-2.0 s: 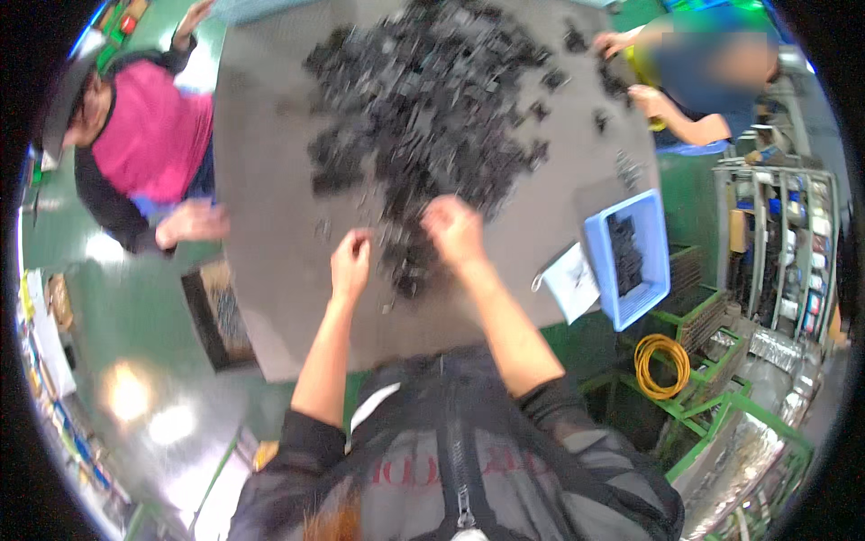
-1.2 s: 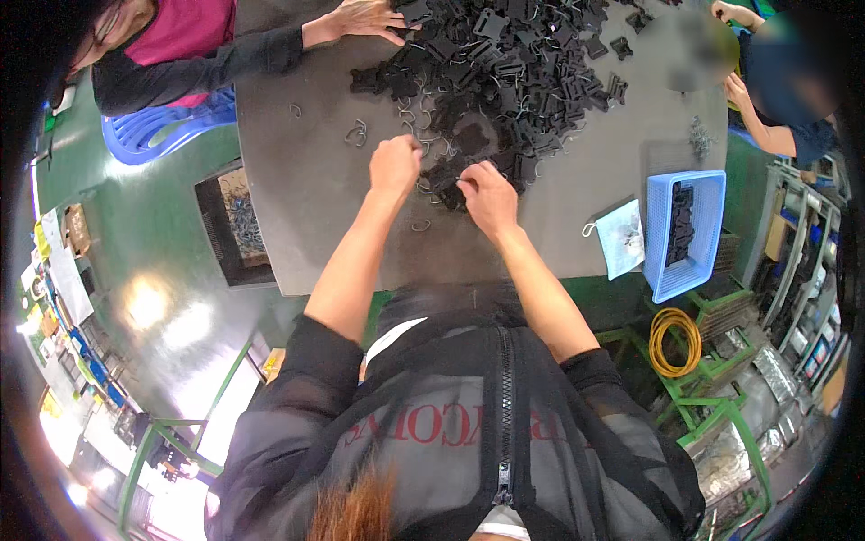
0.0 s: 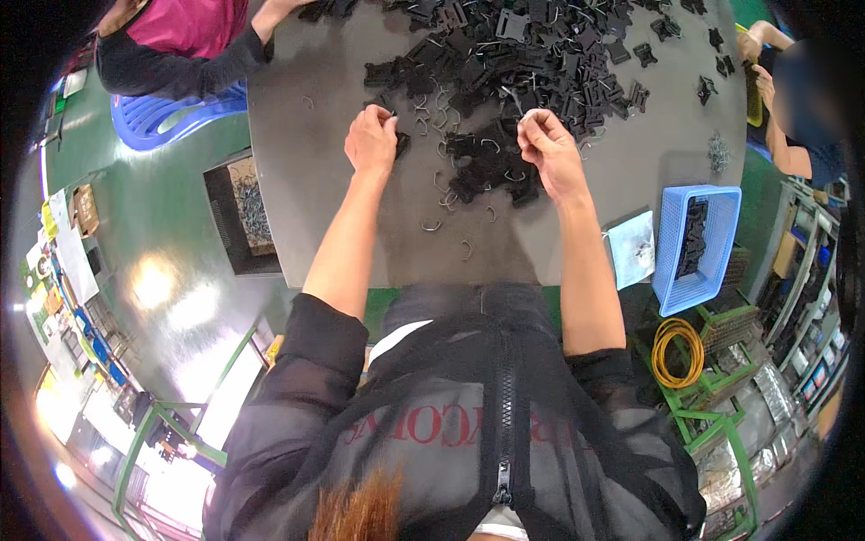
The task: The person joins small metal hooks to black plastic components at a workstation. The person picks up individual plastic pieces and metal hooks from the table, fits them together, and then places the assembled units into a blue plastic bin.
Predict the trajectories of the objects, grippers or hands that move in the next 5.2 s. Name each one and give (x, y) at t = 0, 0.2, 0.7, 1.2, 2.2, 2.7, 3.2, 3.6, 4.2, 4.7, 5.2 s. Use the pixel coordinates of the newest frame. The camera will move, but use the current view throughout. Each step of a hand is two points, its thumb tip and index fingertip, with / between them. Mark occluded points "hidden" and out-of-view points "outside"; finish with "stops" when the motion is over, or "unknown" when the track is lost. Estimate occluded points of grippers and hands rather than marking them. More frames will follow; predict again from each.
left hand: (394, 114)/(384, 110) (411, 121)/(404, 118) (414, 132)/(414, 126) (439, 145)/(440, 130) (457, 114)/(463, 110) (476, 161)/(481, 145) (464, 175)/(463, 168) (426, 127)/(438, 103) (421, 137)/(419, 130) (475, 188)/(478, 149) (416, 158)/(413, 138)
right hand: (530, 115)/(527, 118) (554, 125)/(547, 129) (471, 145)/(481, 137) (497, 159)/(507, 161) (527, 170)/(528, 173) (513, 189)/(516, 189) (485, 130)/(486, 128) (473, 125)/(478, 129) (506, 161)/(509, 170) (514, 162)/(523, 149) (483, 145)/(502, 132)

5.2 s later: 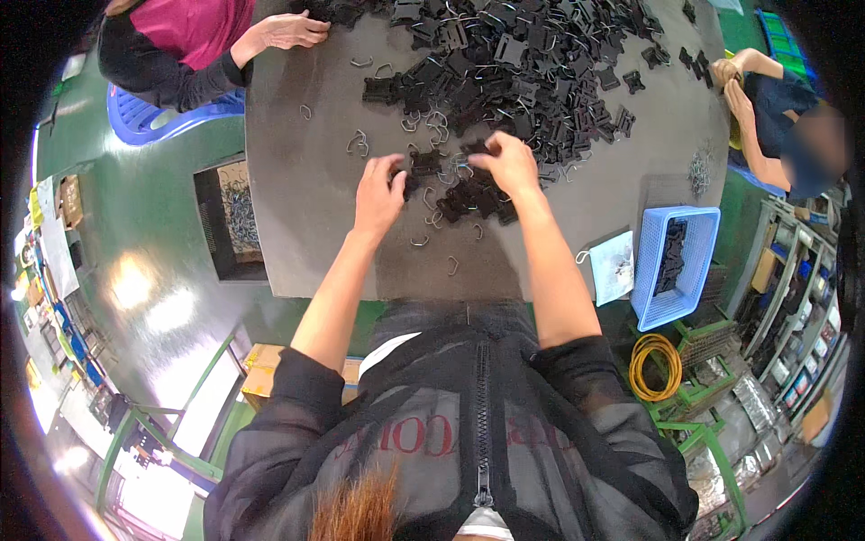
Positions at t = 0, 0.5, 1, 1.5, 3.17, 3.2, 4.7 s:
bunch of black plastic pieces: (403, 179) (430, 169) (424, 188) (474, 245) (672, 259) (677, 256) hidden
left hand: (407, 175)/(404, 156) (424, 178)/(417, 174) (426, 189)/(423, 185) (482, 226)/(476, 225) (658, 256)/(650, 237) (668, 261)/(659, 239) (396, 183)/(370, 175)
right hand: (472, 165)/(490, 153) (483, 211)/(500, 193) (495, 200)/(492, 197) (518, 235)/(517, 219) (662, 258)/(674, 244) (667, 261)/(679, 248) (489, 177)/(504, 159)

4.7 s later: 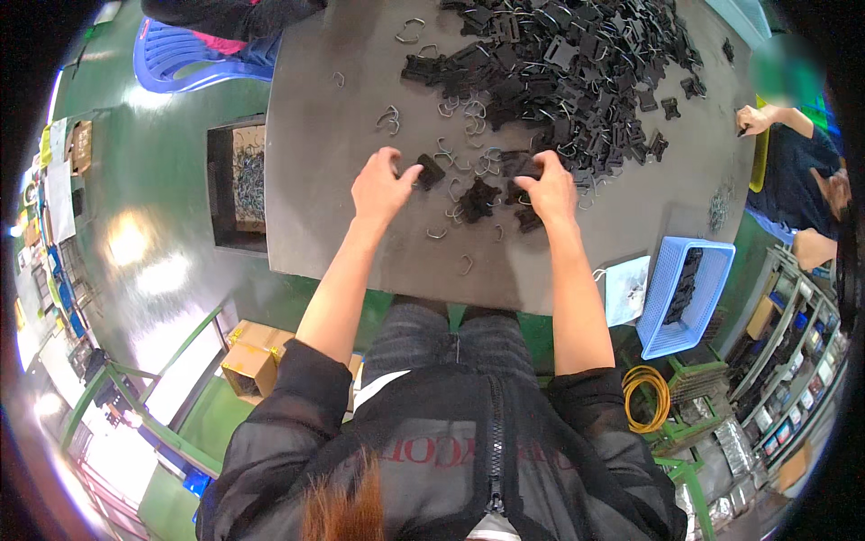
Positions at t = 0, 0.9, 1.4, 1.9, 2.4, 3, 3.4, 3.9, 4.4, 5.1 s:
black plastic buckle piece: (428, 172) (458, 177) hidden hidden hidden hidden hidden hidden hidden hidden
black plastic buckle piece: (520, 166) (534, 179) hidden hidden hidden hidden hidden hidden hidden hidden
stack of black plastic pieces: hidden hidden (529, 198) (529, 198) (529, 198) (472, 162) (467, 174) (467, 194) (468, 212) (480, 218)
black plastic buckle piece: hidden hidden hidden hidden hidden hidden hidden (519, 191) (507, 181) (527, 216)
left hand: (421, 169)/(395, 156) (459, 176)/(452, 176) (618, 274)/(630, 251) (490, 193)/(484, 187) (434, 175)/(429, 176) (470, 175)/(463, 149) (471, 176)/(468, 168) (463, 206)/(464, 185) (472, 224)/(465, 199) (448, 181)/(475, 184)
right hand: (518, 178)/(535, 162) (525, 172)/(521, 171) (616, 235)/(600, 222) (697, 298)/(699, 299) (513, 188)/(516, 176) (489, 195)/(500, 180) (471, 196)/(478, 174) (547, 194)/(545, 177) (509, 199)/(518, 193) (554, 206)/(574, 194)

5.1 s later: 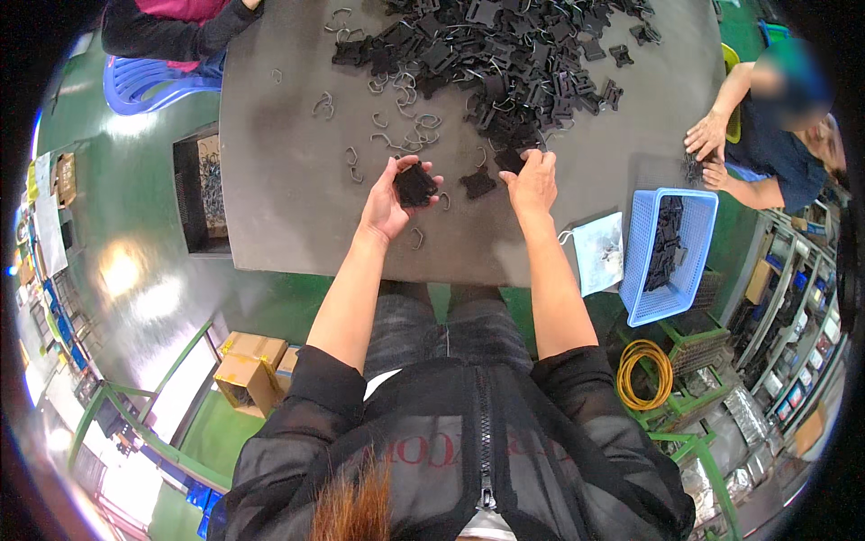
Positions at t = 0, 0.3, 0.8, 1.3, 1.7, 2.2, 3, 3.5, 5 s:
stack of black plastic pieces: (414, 185) (425, 192) (565, 215) (652, 237) hidden hidden hidden hidden hidden
left hand: (385, 157)/(414, 156) (394, 161)/(423, 161) (496, 195)/(499, 176) (529, 220)/(541, 191) (412, 157)/(418, 128) (475, 96)/(477, 83) (435, 121)/(429, 119) (439, 126)/(430, 122) (463, 180)/(465, 177)
right hand: (505, 170)/(525, 154) (471, 187)/(493, 172) (505, 171)/(487, 161) (680, 230)/(673, 224) (687, 241)/(688, 241) (548, 207)/(558, 184) (659, 254)/(668, 251) (516, 117)/(514, 112) (539, 87)/(546, 84)

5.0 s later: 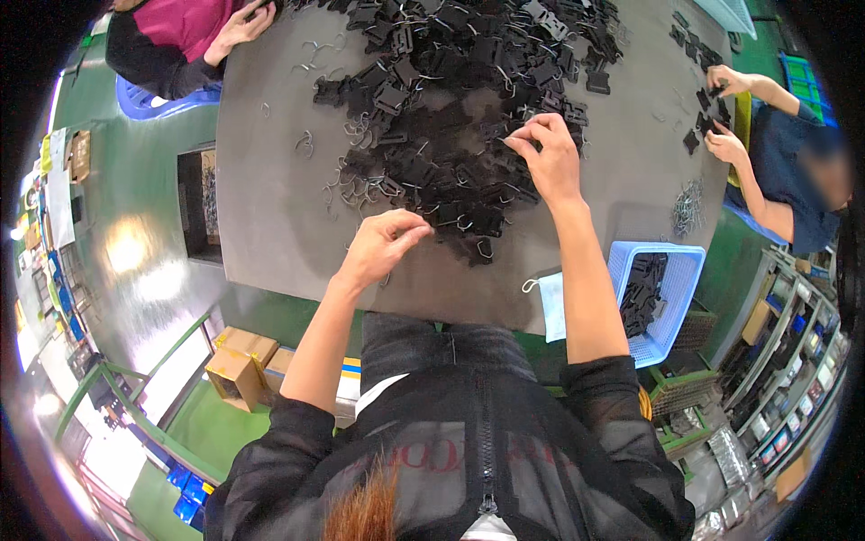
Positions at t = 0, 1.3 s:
left hand: (423, 232)/(427, 227) (385, 164)/(379, 156)
right hand: (511, 137)/(520, 133) (463, 190)/(470, 180)

